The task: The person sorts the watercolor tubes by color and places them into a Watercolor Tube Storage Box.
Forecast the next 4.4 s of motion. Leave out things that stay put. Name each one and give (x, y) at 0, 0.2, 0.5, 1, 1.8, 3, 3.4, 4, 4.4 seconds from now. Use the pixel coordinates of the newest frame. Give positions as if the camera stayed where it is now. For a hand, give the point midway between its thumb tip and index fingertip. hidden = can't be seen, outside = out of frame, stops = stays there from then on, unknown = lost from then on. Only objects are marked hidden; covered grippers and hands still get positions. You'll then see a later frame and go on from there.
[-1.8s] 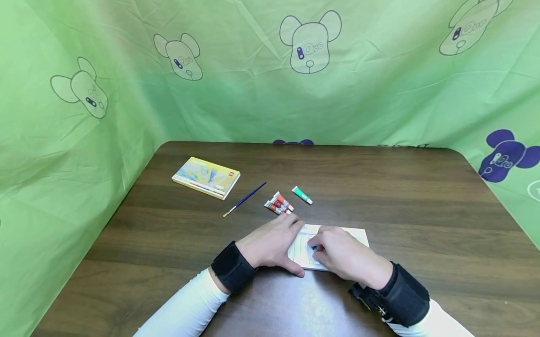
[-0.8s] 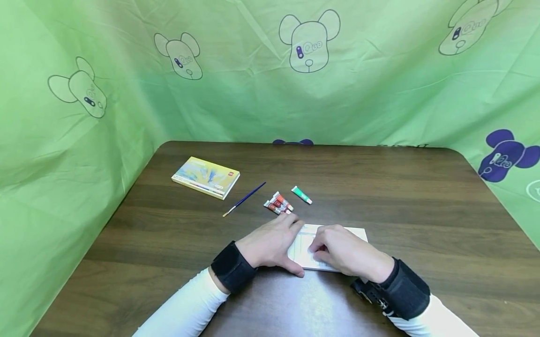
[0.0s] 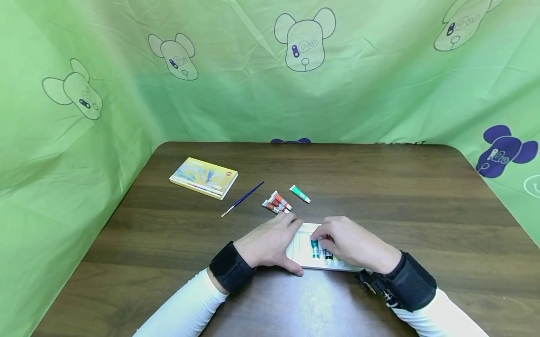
light green paint tube: (300, 194) (300, 194) (300, 194) (298, 192) (302, 196) (307, 241) (305, 246) hidden hidden
right hand: (322, 242) (322, 233) (317, 208) (306, 196) (313, 202) (313, 241) (311, 253) (312, 255) (317, 256)

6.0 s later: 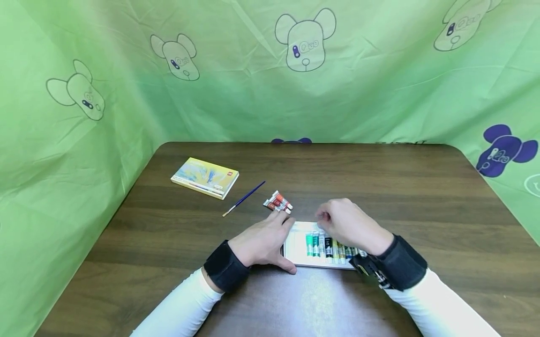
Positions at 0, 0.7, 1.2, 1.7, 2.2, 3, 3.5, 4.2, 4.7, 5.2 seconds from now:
orange-red paint tube: (283, 200) (279, 198) (281, 196) (280, 195) (283, 195) (299, 220) (298, 241) (300, 245) hidden hidden
right hand: (324, 221) (289, 200) (291, 197) (290, 194) (293, 200) (308, 224) (304, 241) (308, 252) stops

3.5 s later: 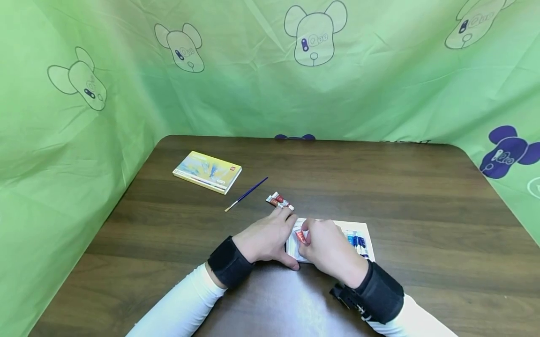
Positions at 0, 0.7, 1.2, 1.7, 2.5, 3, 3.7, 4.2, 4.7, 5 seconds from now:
right hand: (309, 239) (313, 250) (316, 252) (317, 250) (318, 228) (316, 216) (290, 201) (293, 199) (290, 194) (289, 194)

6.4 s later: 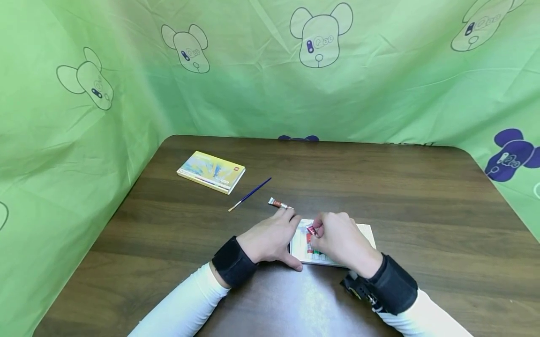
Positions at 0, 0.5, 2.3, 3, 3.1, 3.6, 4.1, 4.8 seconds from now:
crimson paint tube: (313, 232) (302, 238) hidden (303, 243) stops
brown paint tube: (278, 204) (278, 204) (278, 204) (278, 204) (278, 204) (278, 204) (277, 204) (294, 194)
right hand: (321, 236) (310, 244) unknown

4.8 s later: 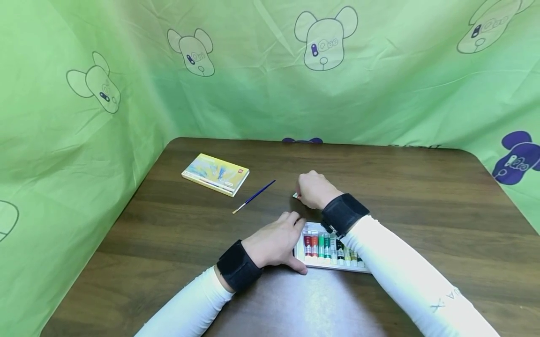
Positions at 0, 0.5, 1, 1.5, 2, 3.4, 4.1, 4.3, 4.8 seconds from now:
brown paint tube: (298, 197) (302, 198) (311, 206) (310, 231) (302, 236) (304, 242) stops
right hand: (307, 197) (311, 203) (318, 212) (316, 233) (308, 243) (306, 250) (369, 227) (373, 234) (374, 237)

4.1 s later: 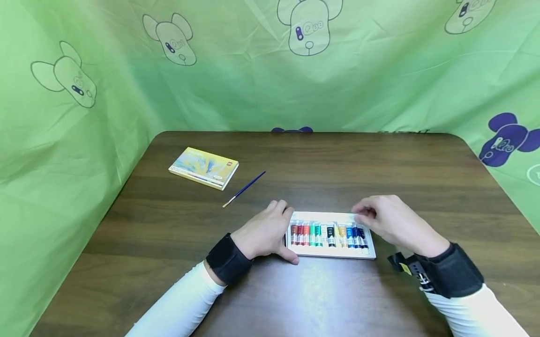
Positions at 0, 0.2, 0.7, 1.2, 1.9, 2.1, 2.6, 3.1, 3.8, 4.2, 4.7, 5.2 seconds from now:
blue paintbrush: (245, 188) (245, 188) (245, 188) (245, 188) (245, 188) (245, 188) (241, 191) (241, 189) (276, 180) (302, 186) (327, 194) (332, 214)
right hand: (360, 216) (363, 223) (365, 226) (354, 217) (271, 185) (260, 181) (249, 186) (251, 188) (284, 180) (311, 187) (338, 197) (342, 217)

